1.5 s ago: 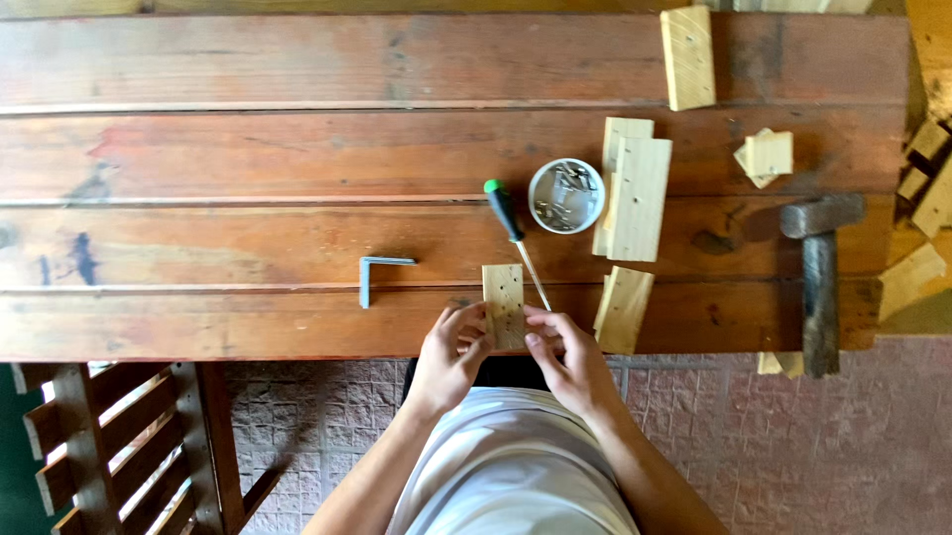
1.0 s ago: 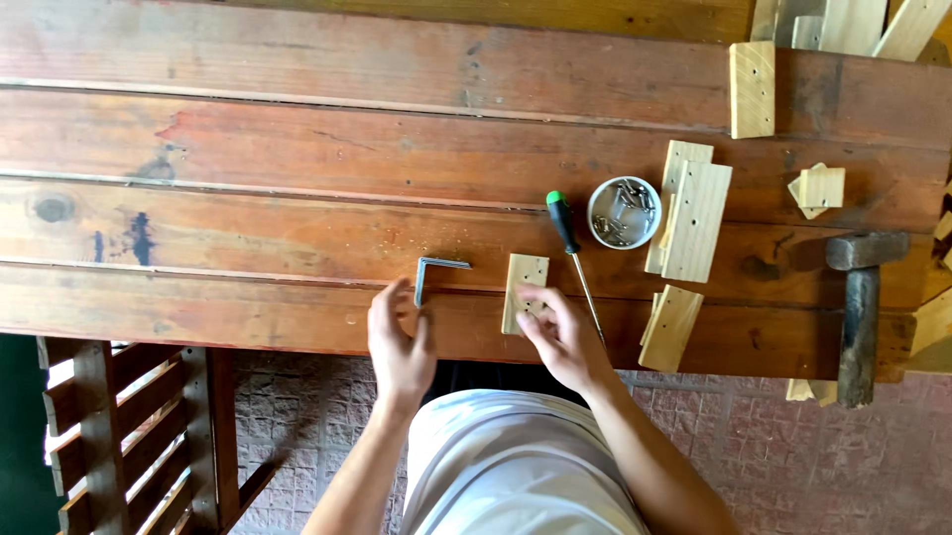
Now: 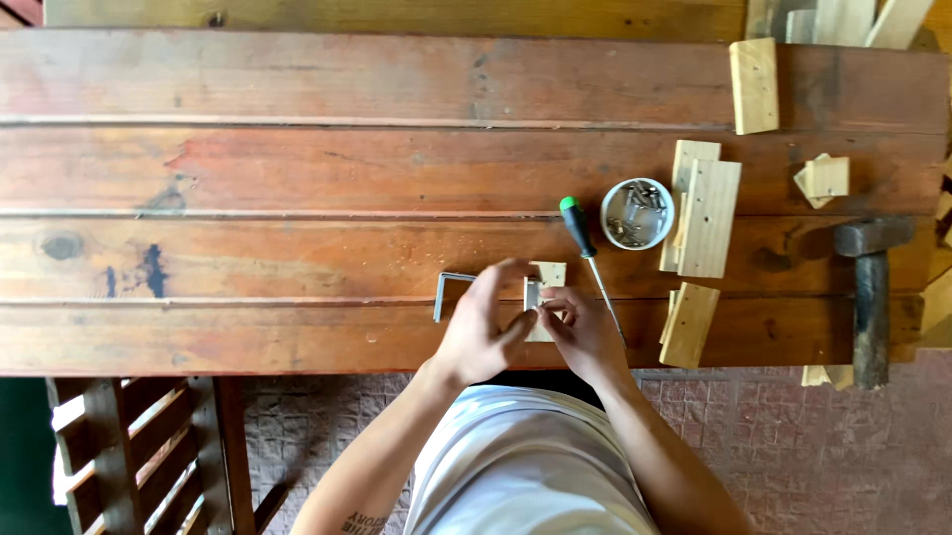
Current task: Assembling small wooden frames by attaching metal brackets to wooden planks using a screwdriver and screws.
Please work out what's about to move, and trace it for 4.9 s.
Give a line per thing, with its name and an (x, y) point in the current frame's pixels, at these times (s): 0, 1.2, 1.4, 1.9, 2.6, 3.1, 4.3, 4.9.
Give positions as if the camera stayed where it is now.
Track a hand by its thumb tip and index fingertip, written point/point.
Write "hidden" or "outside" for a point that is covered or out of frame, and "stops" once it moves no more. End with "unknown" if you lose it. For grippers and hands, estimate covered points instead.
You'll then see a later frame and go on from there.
short wooden plank with holes: (546, 297) (557, 287) (564, 283) stops
metal L-bracket: (531, 293) (579, 273) (585, 266) (586, 260) (581, 262) stops
green and black screwdriver: (589, 256) (589, 256) (589, 256) (589, 256) (589, 256) (586, 255) (658, 317) (642, 315)
left hand: (532, 316)/(529, 265) (574, 313)/(583, 291) (578, 304)/(582, 286) (582, 301)/(588, 274) (582, 300)/(580, 282) (587, 290)/(581, 285) stops
right hand: (543, 310)/(538, 293) (634, 248)/(634, 243) (629, 230)/(622, 225) (617, 233)/(618, 232) (586, 299)/(580, 301) (595, 303)/(601, 289) (619, 306)/(620, 301) (608, 305)/(615, 308)

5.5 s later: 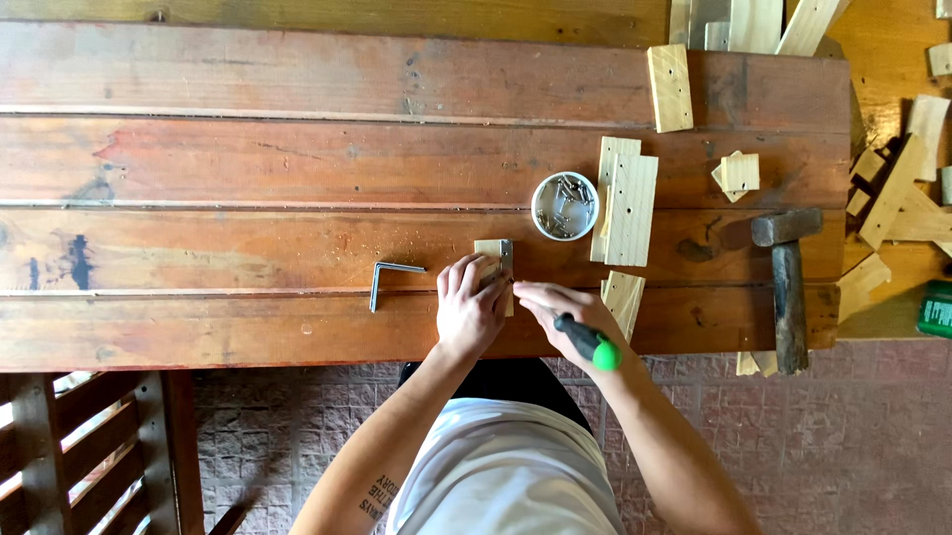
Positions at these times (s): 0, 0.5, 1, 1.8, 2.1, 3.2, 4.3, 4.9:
green and black screwdriver: (562, 321) (572, 290) (577, 297) (590, 301) (573, 304) (561, 304) (624, 294) (549, 273)
right hand: (529, 305)/(515, 297) (525, 279)/(529, 281) (522, 283)/(532, 282) (632, 343)/(662, 279) (583, 346)/(597, 322) (580, 353)/(593, 319) (606, 362)/(664, 347) (537, 324)/(553, 315)

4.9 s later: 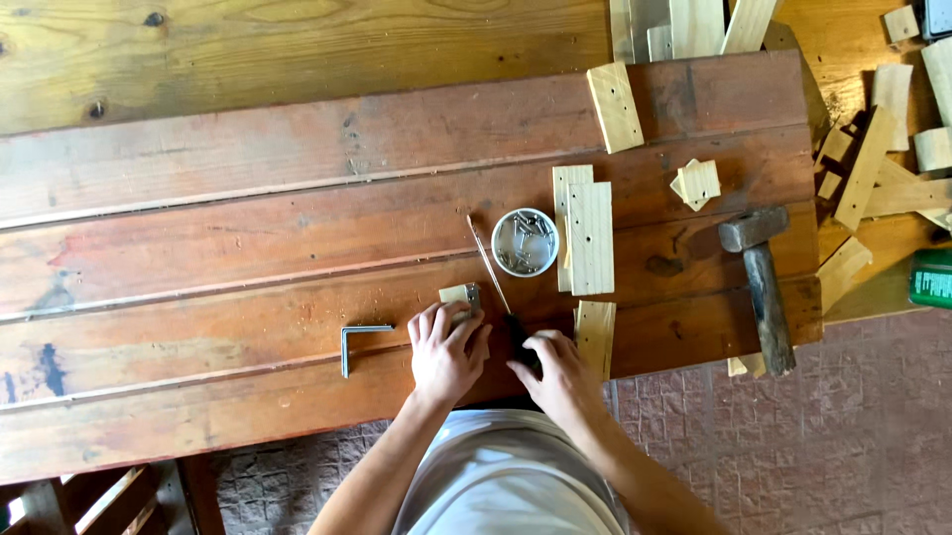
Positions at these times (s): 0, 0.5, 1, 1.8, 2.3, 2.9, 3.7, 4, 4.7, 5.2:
green and black screwdriver: (510, 317) (511, 306) (511, 306) (511, 306) (549, 301) (551, 367) (518, 360) (509, 359) (494, 376) (505, 360)
small metal screw: hidden hidden (495, 271) (472, 292) (470, 297) (475, 297) stops
left hand: (494, 324)/(487, 317) (491, 329)/(483, 317) (476, 324)/(474, 317) (476, 305)/(473, 297) (478, 304)/(472, 296) (477, 304)/(474, 299) (476, 302)/(475, 295) stops
right hand: (513, 360)/(527, 349) (507, 259)/(497, 254) (504, 277)/(501, 275) (492, 311)/(479, 305) (574, 323)/(587, 304) (586, 356)/(593, 352) (569, 385)/(567, 363) (555, 387)/(556, 360) (550, 379)/(544, 347) (585, 359)/(561, 331)

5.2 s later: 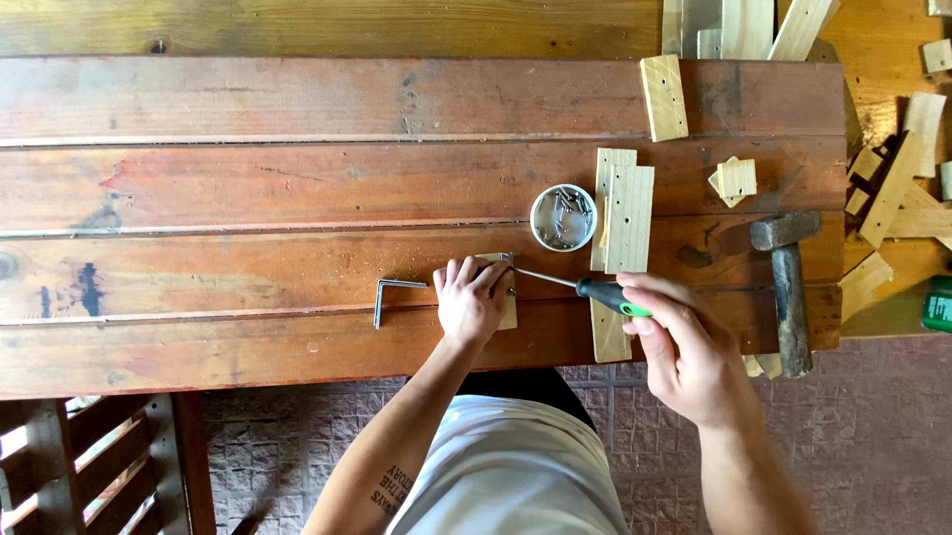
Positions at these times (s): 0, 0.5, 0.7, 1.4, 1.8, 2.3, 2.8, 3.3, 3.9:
short wooden plank with holes: (497, 291) (496, 291) (497, 290) (497, 291) (498, 290) (497, 290) (497, 290) (497, 289) (504, 250)
metal L-bracket: (509, 273) (508, 273) (509, 272) (508, 273) (508, 272) (508, 273) (506, 272) (509, 268) (516, 249)
green and black screwdriver: (580, 285) (584, 282) (579, 293) (564, 294) (559, 298) (564, 288) (562, 287) (618, 289) (543, 266)
right hand: (637, 313)/(616, 283) (628, 305)/(626, 277) (640, 323)/(623, 291) (607, 329)/(599, 319) (594, 345)/(593, 321) (597, 332)/(603, 307) (573, 322)/(588, 301) (626, 346)/(655, 324) (531, 327)/(544, 305)

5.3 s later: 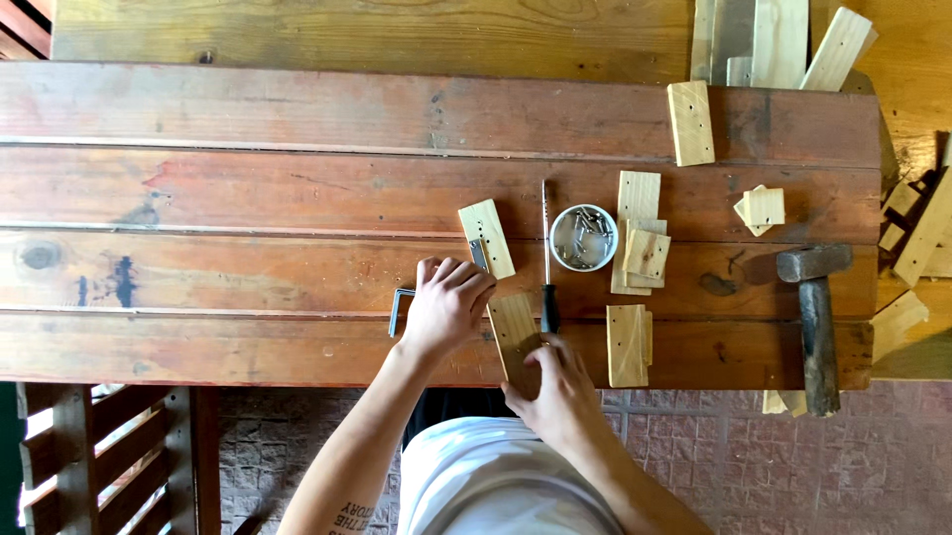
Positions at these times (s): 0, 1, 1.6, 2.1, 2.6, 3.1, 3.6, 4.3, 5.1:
short wooden plank with holes: (486, 239) (489, 241) (505, 275) (505, 268) stops
metal L-bracket: (479, 256) (482, 273) (482, 296) (486, 286) (486, 285) (489, 280) (497, 279) (493, 280) (488, 281)
long wooden plank with holes: (518, 342) (500, 336) (504, 336) (510, 322) stops
left hand: (494, 291)/(491, 289) (472, 267)/(465, 247) (492, 361)/(481, 322) (514, 362)/(498, 314) (512, 365)/(494, 314) (499, 331)/(497, 303) (495, 317)/(502, 301) stops
right hand: (503, 387)/(527, 367) (495, 258)/(515, 234) (498, 281)/(501, 270) (494, 269)/(500, 259) (493, 270)/(498, 260) (507, 280)/(512, 252) (575, 269)/(570, 265) (566, 259)/(564, 256) (504, 314)/(501, 312)

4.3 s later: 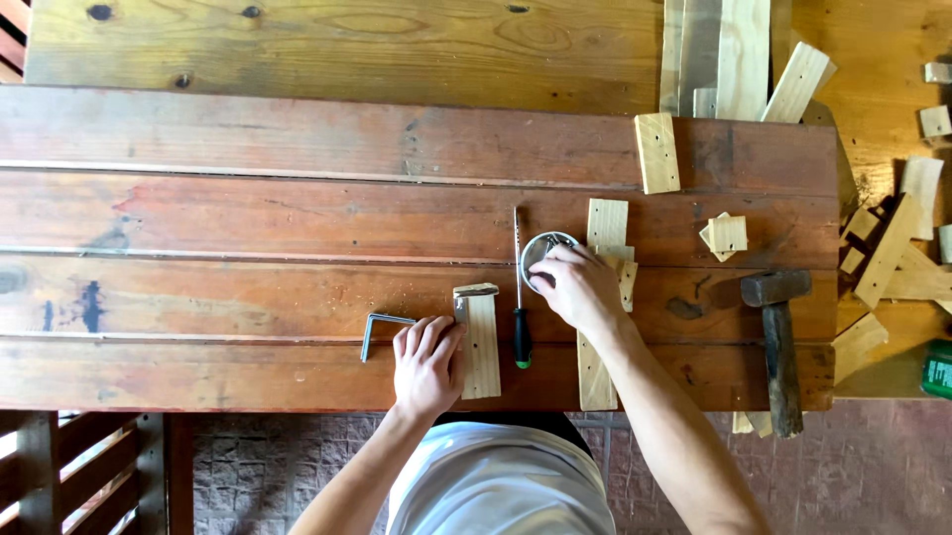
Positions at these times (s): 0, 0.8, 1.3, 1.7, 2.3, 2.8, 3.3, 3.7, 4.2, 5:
green and black screwdriver: (521, 308) (521, 308) (512, 312) (582, 382) (465, 401) (434, 400) (416, 415) (411, 434) (433, 426) (437, 434)
right hand: (536, 282)/(534, 277) (475, 335)/(473, 333) (506, 349)/(531, 325) (627, 383)/(651, 361) (534, 400)/(555, 359) (518, 408)/(515, 394) (541, 421)/(520, 411) (500, 426)/(518, 422) (516, 407)/(522, 393) (494, 406)/(531, 390)

